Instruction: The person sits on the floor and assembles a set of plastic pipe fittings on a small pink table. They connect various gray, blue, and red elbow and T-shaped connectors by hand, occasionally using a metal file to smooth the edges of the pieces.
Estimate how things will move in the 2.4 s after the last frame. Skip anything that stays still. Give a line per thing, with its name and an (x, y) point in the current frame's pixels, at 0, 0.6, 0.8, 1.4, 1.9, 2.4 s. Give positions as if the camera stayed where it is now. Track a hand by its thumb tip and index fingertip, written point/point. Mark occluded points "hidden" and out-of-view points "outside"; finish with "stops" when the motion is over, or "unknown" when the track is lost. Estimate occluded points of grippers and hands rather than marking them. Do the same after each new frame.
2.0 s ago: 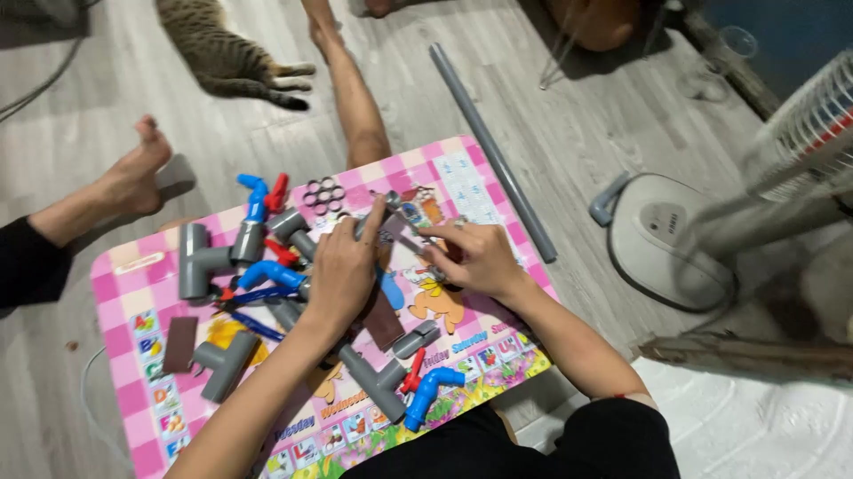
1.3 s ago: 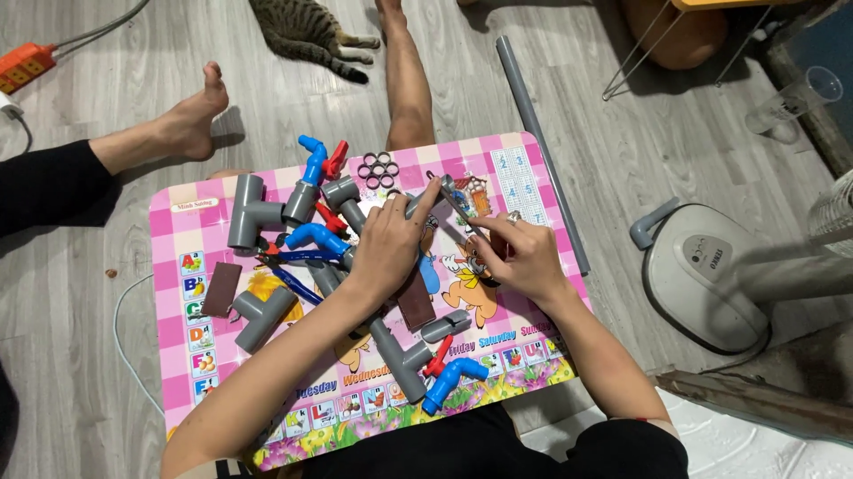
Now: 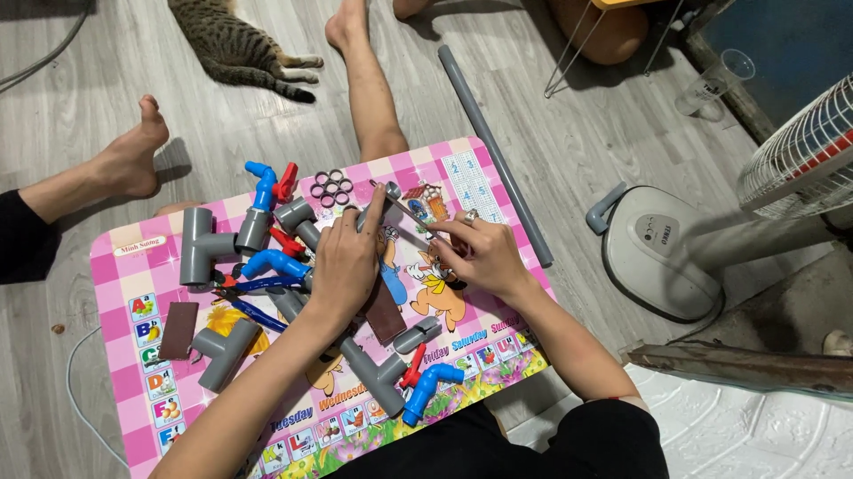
thin metal hacksaw blade: (412, 217) (401, 213) (398, 216) (390, 206) (375, 196) (380, 199)
left hand: (377, 228)/(381, 184) (364, 221)/(345, 179) (372, 222)/(353, 191) (375, 225)/(363, 209) stops
right hand: (436, 241)/(430, 230) (455, 271)/(434, 242) (456, 281)/(435, 251) (445, 266)/(427, 233) (431, 255)/(410, 224) (434, 255)/(412, 226)

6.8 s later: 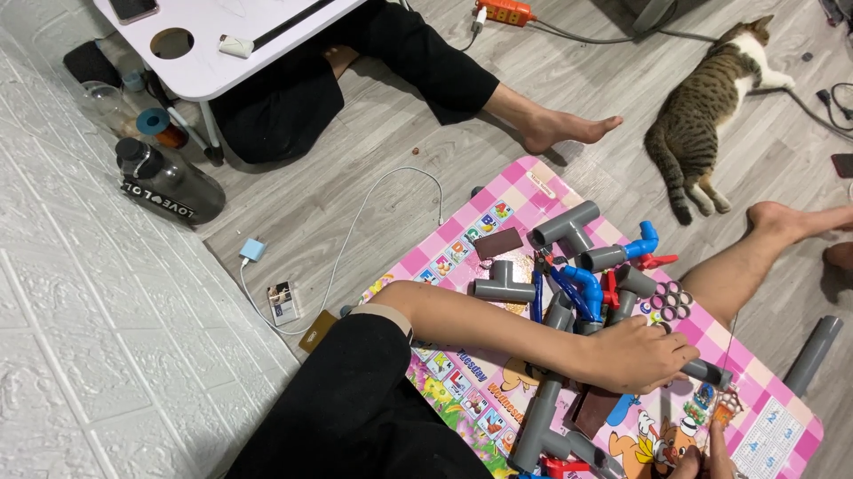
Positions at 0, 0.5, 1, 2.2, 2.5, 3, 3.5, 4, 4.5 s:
thin metal hacksaw blade: hidden hidden (723, 373) (719, 367) (733, 382) (752, 387) (753, 389) (748, 383) (743, 380)
left hand: (680, 374)/(680, 351) (680, 369)/(679, 349) (682, 372)/(681, 349) (674, 372)/(687, 344) (686, 382)/(699, 355) (706, 391)/(716, 363) (705, 391)/(716, 363) (708, 385)/(714, 358) (711, 385)/(716, 357)

